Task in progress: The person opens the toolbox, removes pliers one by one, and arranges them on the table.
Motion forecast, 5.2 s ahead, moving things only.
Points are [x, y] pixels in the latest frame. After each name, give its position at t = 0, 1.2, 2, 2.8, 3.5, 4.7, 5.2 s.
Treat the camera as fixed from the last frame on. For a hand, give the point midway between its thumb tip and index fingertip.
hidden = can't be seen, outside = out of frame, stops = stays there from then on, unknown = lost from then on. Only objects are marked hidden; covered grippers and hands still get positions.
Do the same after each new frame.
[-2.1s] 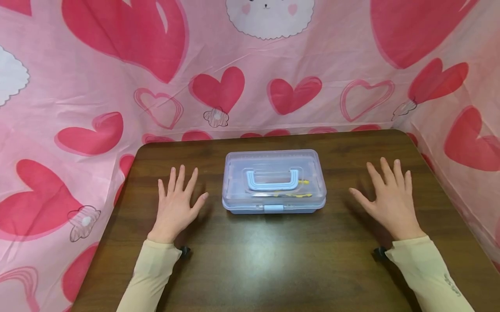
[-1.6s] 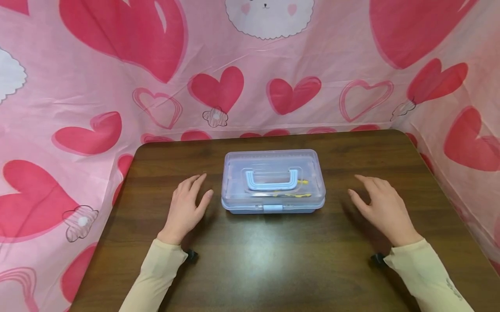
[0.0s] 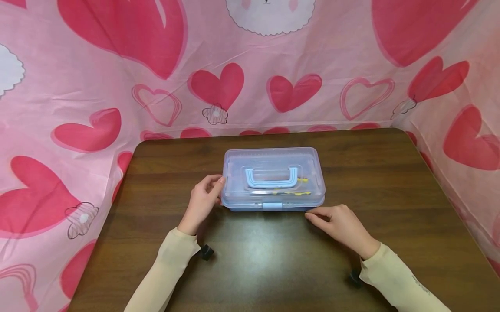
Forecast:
right hand: [308, 219] [281, 216] [280, 214] [280, 213] [280, 215] [282, 219] [282, 225]

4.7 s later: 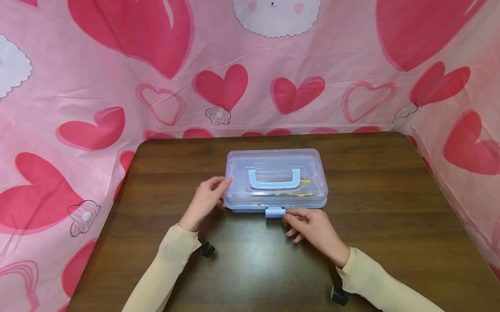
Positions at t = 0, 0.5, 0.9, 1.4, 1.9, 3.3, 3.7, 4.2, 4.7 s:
right hand: [284, 219] [283, 225] [281, 224] [281, 228] [290, 225] [339, 195] [331, 188] [323, 189] [321, 190]

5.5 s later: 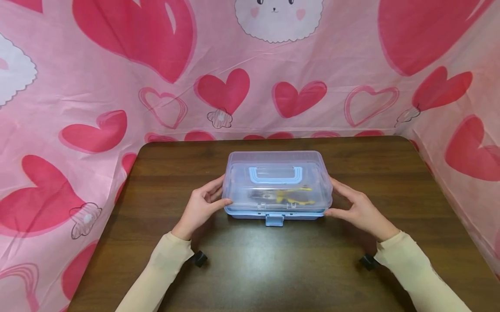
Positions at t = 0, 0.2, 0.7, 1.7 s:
left hand: [229, 189] [228, 188] [227, 184] [222, 170]
right hand: [327, 195] [328, 193] [328, 184] [333, 167]

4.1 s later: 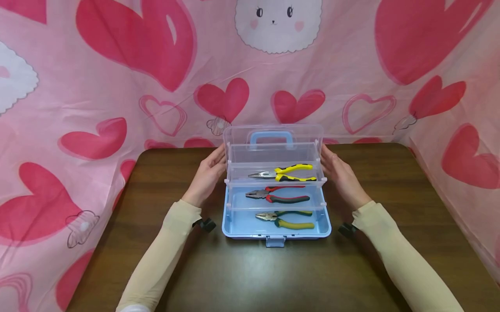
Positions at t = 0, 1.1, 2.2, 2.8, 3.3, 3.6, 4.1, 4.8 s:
left hand: [226, 151] [222, 151] [223, 156] [222, 163] [222, 179] [224, 188] [226, 197] [227, 200]
right hand: [327, 149] [316, 151] [314, 158] [325, 156] [326, 149] [320, 146] [303, 144] [284, 153]

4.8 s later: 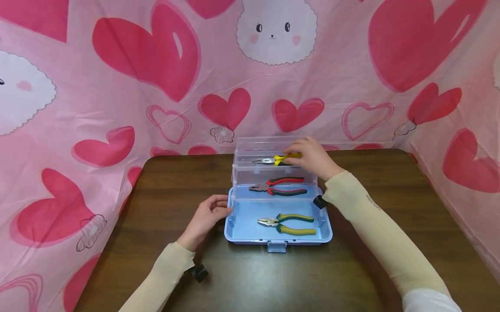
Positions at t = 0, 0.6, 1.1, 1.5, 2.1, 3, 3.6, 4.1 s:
yellow needle-nose pliers: [282, 160] [282, 160] [282, 158] [280, 154] [283, 142] [321, 145] [360, 162] [389, 177]
right hand: [284, 159] [280, 163] [279, 161] [277, 158] [282, 146] [322, 148] [362, 163] [393, 178]

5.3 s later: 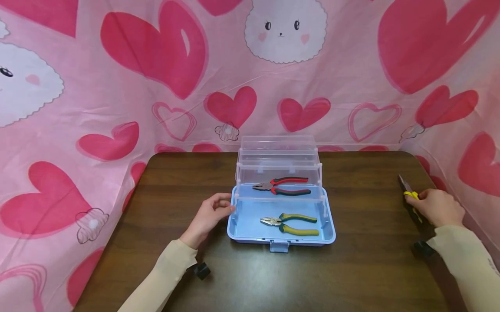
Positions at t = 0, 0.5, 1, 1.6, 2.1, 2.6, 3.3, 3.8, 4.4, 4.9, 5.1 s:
right hand: [419, 201] [419, 200] [420, 195] [393, 184] [367, 181] [337, 182] [297, 188] [284, 191] stops

